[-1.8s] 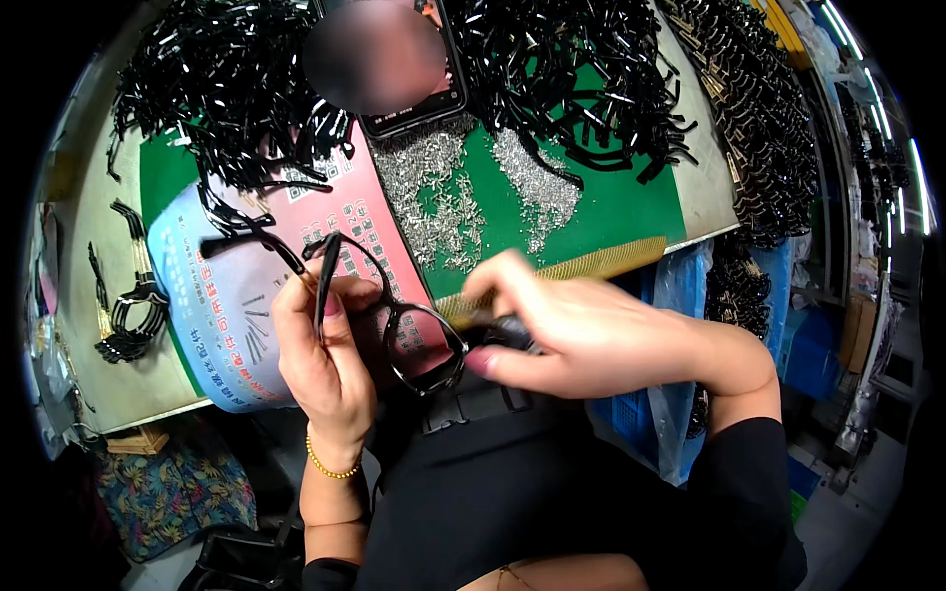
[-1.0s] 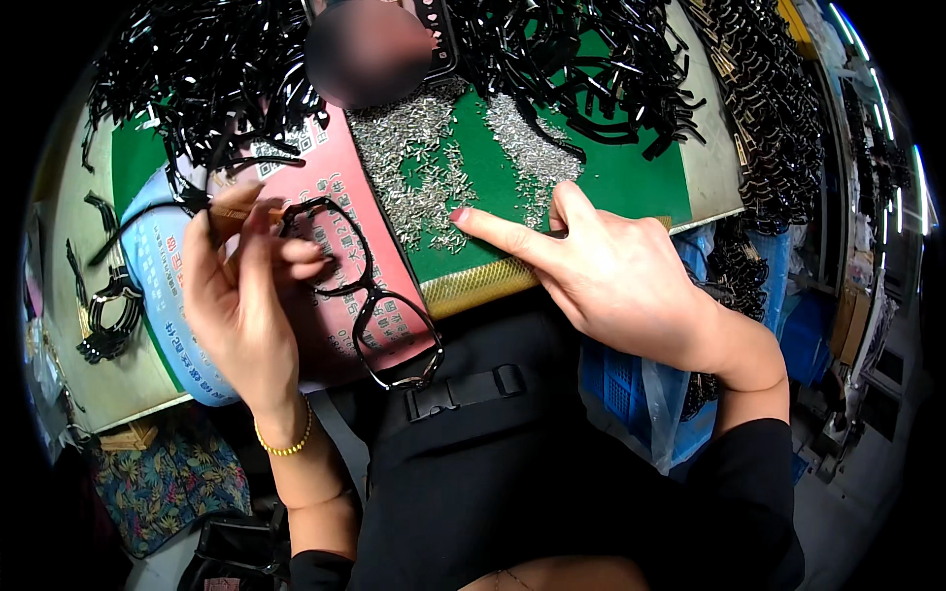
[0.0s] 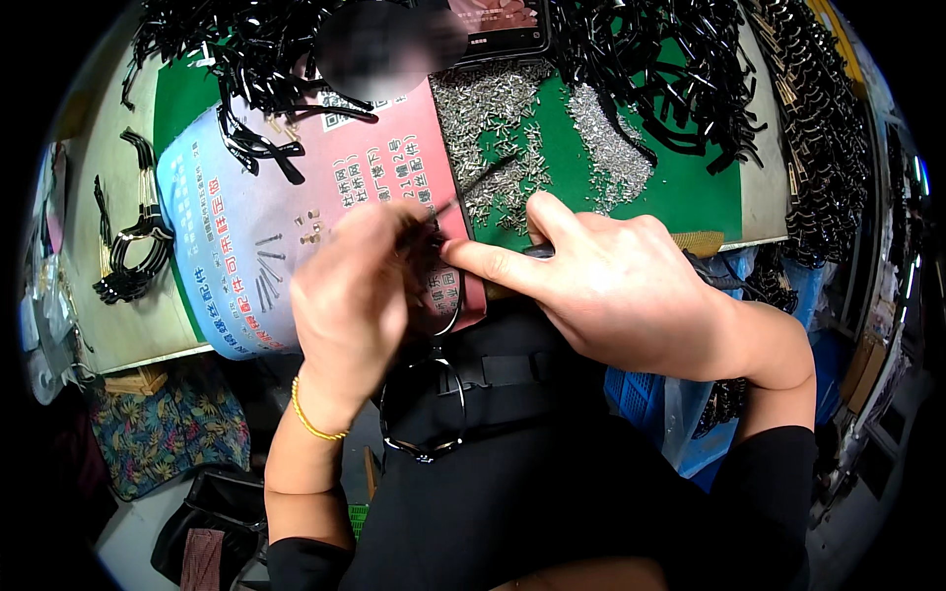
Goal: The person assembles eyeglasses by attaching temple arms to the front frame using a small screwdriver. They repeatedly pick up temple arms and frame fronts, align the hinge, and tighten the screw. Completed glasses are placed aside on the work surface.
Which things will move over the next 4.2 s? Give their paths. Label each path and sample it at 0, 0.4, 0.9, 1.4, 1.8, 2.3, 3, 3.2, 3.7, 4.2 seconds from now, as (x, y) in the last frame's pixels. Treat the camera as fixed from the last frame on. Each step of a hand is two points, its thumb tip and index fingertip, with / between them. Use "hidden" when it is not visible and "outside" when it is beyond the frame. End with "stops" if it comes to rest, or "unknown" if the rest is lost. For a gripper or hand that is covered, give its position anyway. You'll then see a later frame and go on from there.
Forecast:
black eyeglass front frame: (432, 347) (439, 343) (440, 342) (435, 287) (388, 218) (388, 218) (370, 180) stops
black and gold temple arm: (470, 185) (434, 168) (436, 170) (295, 142) (259, 50) (259, 50) (205, 59) stops
black and gold temple arm: (334, 162) (346, 153) (346, 151) (253, 202) (171, 267) (248, 340) (339, 404) stops
electric screwdriver: (547, 251) (542, 244) (530, 238) (587, 241) (626, 245) (620, 243) (607, 242) (607, 239) (619, 236) (606, 233)
left hand: (384, 246)/(406, 224) (403, 223)/(408, 210) (407, 226)/(413, 209) (378, 181)/(386, 151) (158, 293)/(222, 193) (302, 327)/(287, 321) (410, 318)/(382, 328) (402, 316)/(375, 324) (407, 320)/(378, 326) (408, 322)/(377, 325)
right hand: (549, 279)/(467, 249) (540, 270)/(455, 232) (529, 248)/(461, 222) (541, 234)/(506, 189) (618, 267)/(557, 225) (601, 262)/(550, 227) (602, 261)/(542, 221) (595, 257)/(533, 212) (594, 254)/(538, 209) (589, 250)/(531, 208)

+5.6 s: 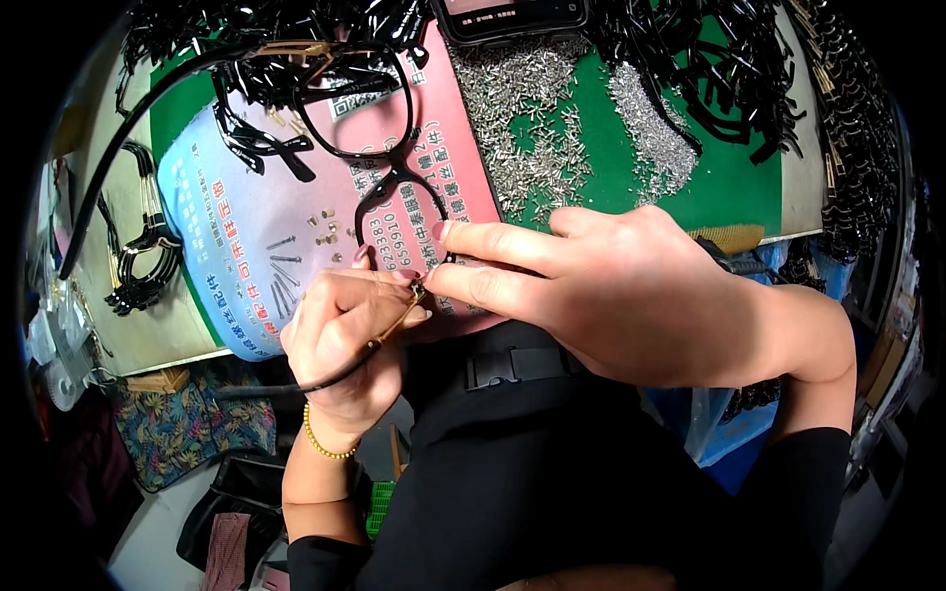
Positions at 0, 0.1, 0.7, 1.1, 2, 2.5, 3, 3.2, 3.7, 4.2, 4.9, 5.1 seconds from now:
black and gold temple arm: (340, 375) (395, 421) (384, 411) (380, 411) hidden hidden hidden hidden hidden hidden hidden hidden
electric screwdriver: (709, 251) (709, 251) (702, 233) (689, 232) hidden hidden (716, 200) (714, 191) (709, 165) (733, 157) (762, 202) (762, 202)
smaller pile of black temple arms: (281, 33) (281, 33) (281, 33) (281, 33) (281, 33) (281, 33) (281, 33) (281, 33) (281, 33) (281, 33) outside (206, 5)
larger pile of black temple arms: (695, 59) (695, 59) (695, 59) (695, 59) (695, 59) (695, 59) (695, 59) (695, 59) outside outside outside outside
left hand: (415, 305)/(410, 307) (418, 302)/(414, 301) (402, 299)/(400, 303) (403, 305)/(368, 307) (188, 253)/(119, 230) unknown
right hand: (555, 296)/(463, 278) (555, 295)/(464, 278) (539, 287)/(463, 269) (502, 284)/(461, 259) (715, 187)/(742, 155) (739, 204)/(771, 173) (787, 289)/(788, 286) (787, 289)/(793, 286) (727, 202)/(758, 159) (735, 185)/(762, 151) outside outside

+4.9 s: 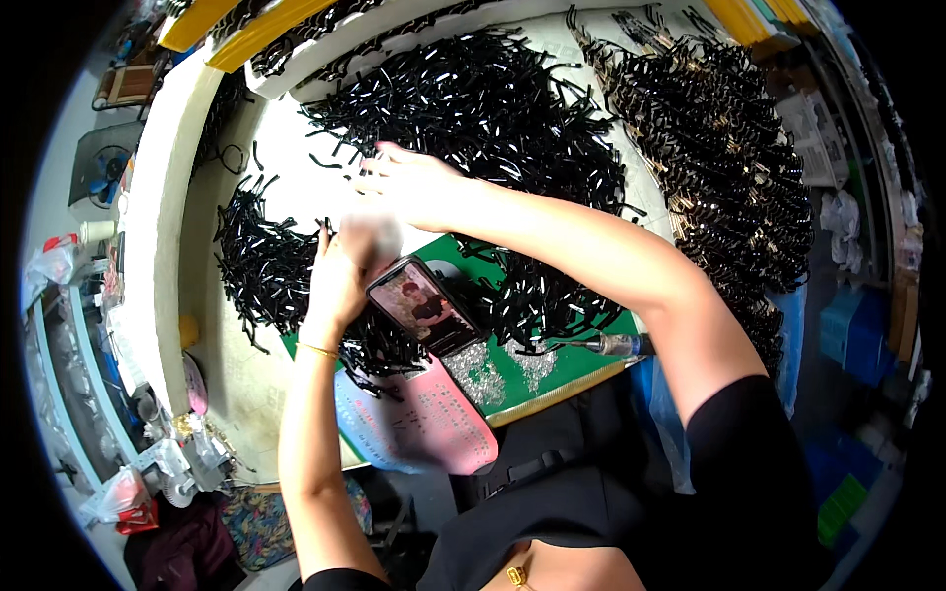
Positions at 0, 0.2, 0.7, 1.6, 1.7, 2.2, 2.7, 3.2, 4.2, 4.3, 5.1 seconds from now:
smaller pile of black temple arms: (288, 281) (289, 281) (271, 285) (294, 297) (294, 297) (294, 297) (294, 297) (294, 297) (325, 303) (327, 305) (326, 321)
larger pile of black temple arms: (495, 148) (493, 153) (485, 138) (510, 176) (511, 169) (514, 156) (521, 168) (553, 200) stops
left hand: (372, 262)/(375, 228) (364, 300)/(374, 274) (305, 199)/(303, 184) (449, 143)/(450, 149) (477, 158)/(475, 163) (567, 254)/(530, 215) (359, 373)/(351, 357) (258, 347)/(242, 336) (309, 240)/(309, 219) (315, 246)/(315, 224) (226, 291)/(225, 271)
right hand: (407, 201)/(366, 192) (411, 215)/(385, 212) (500, 243)/(493, 229) (558, 179)/(556, 153) (559, 185)/(557, 159) (576, 173)/(563, 151) (433, 243)/(402, 227) (435, 416)/(409, 380) (393, 374)/(385, 345) (392, 373)/(385, 345) (405, 373)/(399, 352)

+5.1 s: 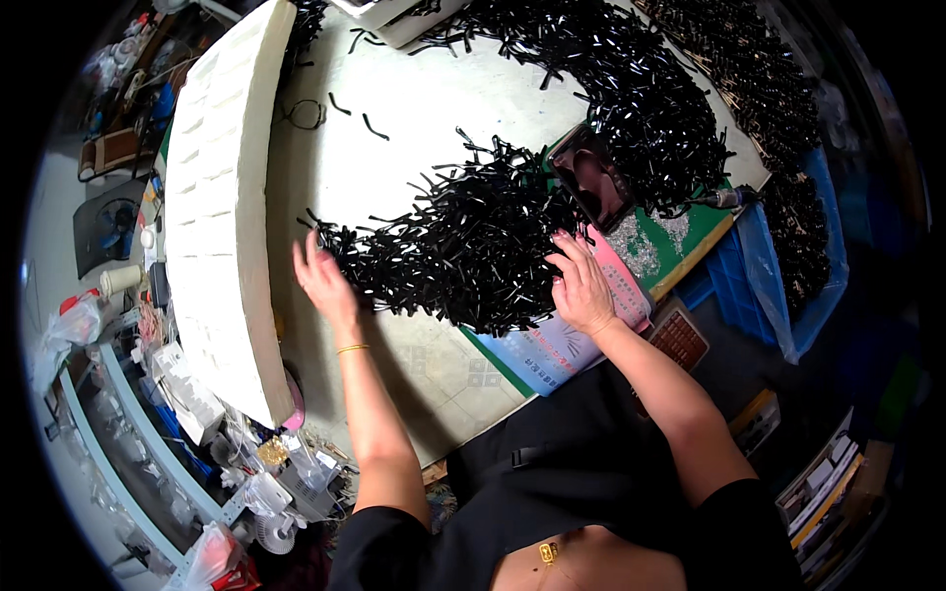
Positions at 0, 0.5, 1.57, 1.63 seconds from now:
smaller pile of black temple arms: (466, 244) (492, 239) (495, 249) (492, 257)
left hand: (324, 253)/(317, 234) (426, 232)/(439, 211) (459, 204)/(456, 179) (467, 228)/(464, 199)
right hand: (559, 279)/(551, 255) (560, 280)/(553, 256) (525, 266)/(523, 242) (527, 267)/(523, 243)

